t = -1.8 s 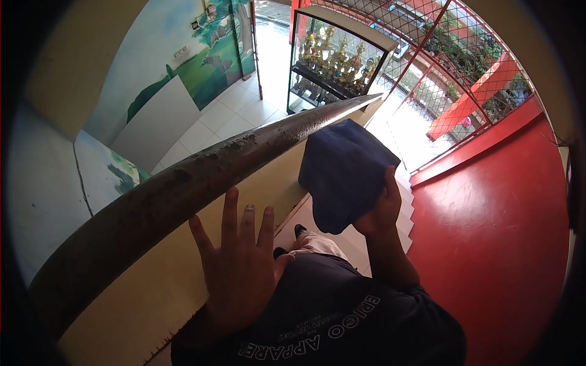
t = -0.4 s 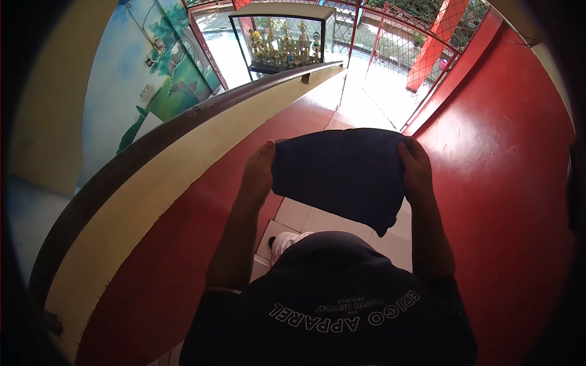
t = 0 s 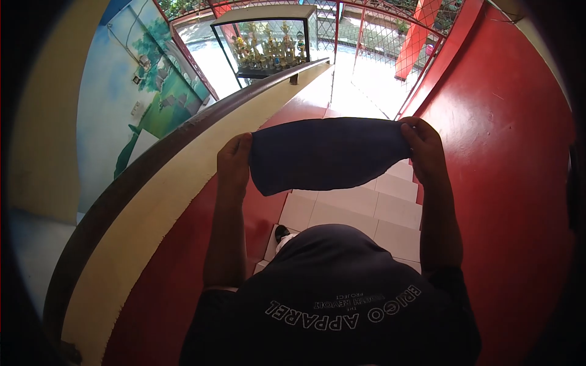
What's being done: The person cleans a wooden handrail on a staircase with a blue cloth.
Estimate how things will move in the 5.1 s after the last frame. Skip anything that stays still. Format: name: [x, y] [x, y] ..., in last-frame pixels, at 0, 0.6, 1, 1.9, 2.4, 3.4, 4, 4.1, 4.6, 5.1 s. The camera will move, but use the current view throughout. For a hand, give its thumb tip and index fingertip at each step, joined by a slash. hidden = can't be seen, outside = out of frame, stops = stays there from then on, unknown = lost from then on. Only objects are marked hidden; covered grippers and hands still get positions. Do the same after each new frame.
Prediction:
blue cloth: [328, 154] [311, 151] [311, 154] [326, 160] [322, 165] [316, 167] [318, 167] [312, 162] [208, 121] [194, 140]
left hand: [245, 131]/[257, 137] [309, 178]/[300, 164] [312, 150]/[312, 148] [318, 158]/[317, 140] [318, 169]/[317, 150] [285, 155]/[294, 153] [295, 149]/[295, 140] [297, 138]/[297, 130] [165, 81]/[145, 71] [231, 200]/[234, 186]
right hand: [403, 127]/[397, 122] [316, 117]/[320, 108] [317, 144]/[349, 115] [335, 169]/[339, 162] [322, 188]/[317, 177] [346, 184]/[346, 173] [342, 171]/[356, 140] [341, 170]/[339, 161] [208, 74]/[220, 68] [182, 121]/[180, 117]

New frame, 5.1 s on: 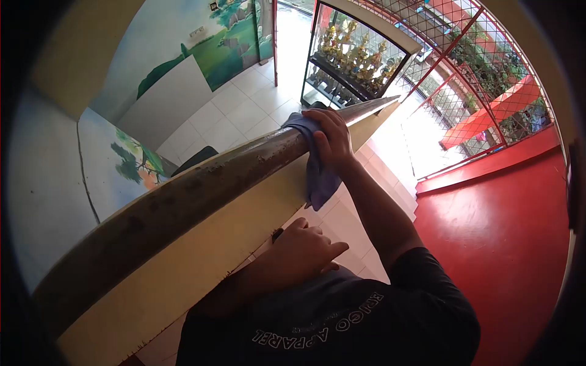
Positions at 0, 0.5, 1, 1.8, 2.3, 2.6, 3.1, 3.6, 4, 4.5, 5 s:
blue cloth: [314, 160] [296, 132] [278, 129] [315, 110] [349, 124] [370, 151] [371, 212] [347, 176] [326, 174] [327, 165] [327, 150]
left hand: [337, 266]/[340, 248] [342, 246]/[346, 226] [339, 234]/[334, 220] [340, 234]/[333, 218] [338, 235]/[332, 216] [342, 227]/[335, 198] [361, 214]/[349, 178] [335, 190]/[317, 156] [317, 183]/[323, 176] [315, 175]/[307, 168] [332, 183]/[322, 172]
right hand: [313, 127]/[307, 115] [300, 136]/[298, 120] [298, 139]/[292, 130] [320, 121]/[319, 117] [371, 104]/[362, 106] [404, 143]/[381, 130] [404, 192]/[384, 180] [366, 182]/[360, 163] [335, 159]/[338, 146] [336, 164]/[337, 144] [336, 163]/[326, 150]

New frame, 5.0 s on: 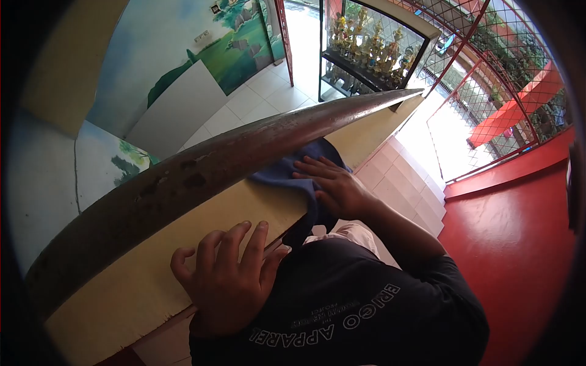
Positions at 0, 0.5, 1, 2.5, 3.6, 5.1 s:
blue cloth: [298, 174] [362, 144] [372, 156] [408, 112] [349, 95] [448, 140]
left hand: [278, 249]/[257, 229] [287, 250]/[270, 238] [265, 221]/[242, 218] [263, 193]/[245, 191] [260, 197]/[239, 195] [301, 246]/[270, 232]
right hand: [314, 194]/[296, 174] [350, 143]/[344, 139] [371, 130]/[364, 124] [409, 92]/[400, 89] [362, 109]/[354, 98] [473, 147]/[458, 128]

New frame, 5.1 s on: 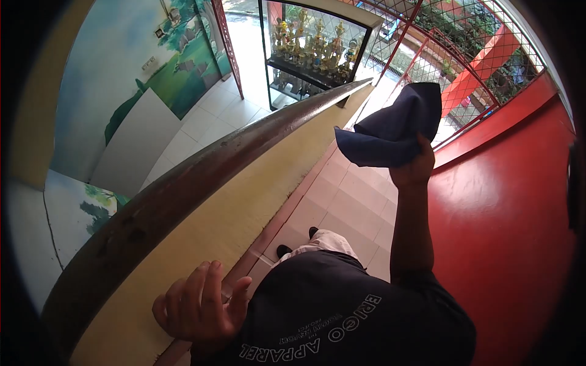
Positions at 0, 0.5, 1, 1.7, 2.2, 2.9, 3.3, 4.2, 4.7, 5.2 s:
blue cloth: [394, 130] [386, 171] [381, 171] [287, 134] [283, 134] [263, 157] [267, 152] [284, 156] [283, 142] [295, 150]
left hand: [244, 277]/[213, 269] [248, 285]/[220, 272] [253, 289]/[220, 274] [248, 286]/[227, 275] [247, 286]/[227, 276] [249, 289]/[227, 279] [244, 279]/[222, 271] [196, 255]/[184, 254] [185, 269]/[176, 269] [183, 270]/[171, 270]
right hand: [422, 132]/[403, 116] [414, 172]/[398, 155] [420, 165]/[406, 144] [280, 140]/[287, 112] [284, 118]/[290, 112] [260, 120]/[248, 119] [236, 135]/[229, 127] [302, 145]/[301, 136] [303, 117]/[278, 115] [317, 119]/[326, 123]

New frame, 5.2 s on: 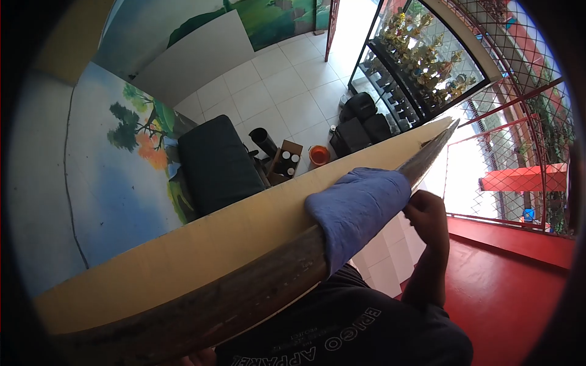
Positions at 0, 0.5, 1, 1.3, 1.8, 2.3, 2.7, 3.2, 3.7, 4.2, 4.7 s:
blue cloth: [357, 209] [354, 195] [372, 194] [364, 199] [368, 207] [418, 160] [390, 181] [420, 165] [475, 212] [423, 173] [422, 174]
left hand: [187, 335]/[175, 331] [189, 335]/[174, 332] [191, 338]/[181, 331] [194, 339]/[178, 335] [198, 340]/[179, 338] [179, 333]/[168, 330] [190, 331]/[177, 328] [190, 333]/[177, 330] [190, 332]/[177, 327] stops
right hand: [403, 202]/[407, 210] [371, 182]/[357, 149] [414, 157]/[411, 114] [378, 150]/[378, 124] [349, 260]/[336, 204] [431, 163]/[419, 155] [410, 206]/[402, 180] [454, 166]/[439, 155] [505, 224]/[496, 195] [437, 167]/[435, 157] [445, 166]/[439, 158]

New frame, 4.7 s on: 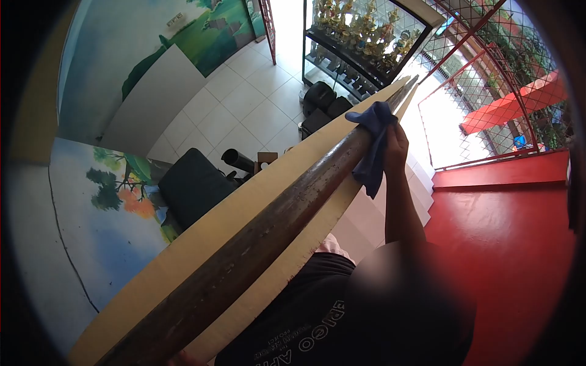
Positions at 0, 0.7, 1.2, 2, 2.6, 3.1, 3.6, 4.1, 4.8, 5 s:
blue cloth: [375, 142] [375, 140] [395, 141] [367, 129] [383, 126] [367, 135] [358, 144] [359, 152] [341, 185] [290, 199]
left hand: [177, 347]/[169, 351] [174, 342]/[165, 346] [178, 348]/[167, 350] [164, 342]/[157, 344] [169, 349]/[161, 349] [179, 354]/[170, 352] [174, 354]/[156, 350] unknown
right hand: [392, 125]/[385, 119] [381, 146]/[375, 139] [423, 128]/[418, 118] [375, 148]/[364, 128] [385, 141]/[384, 128] [378, 152]/[369, 130] [367, 165]/[354, 139] [366, 160]/[353, 138] [340, 189]/[337, 167] [285, 255]/[271, 234]

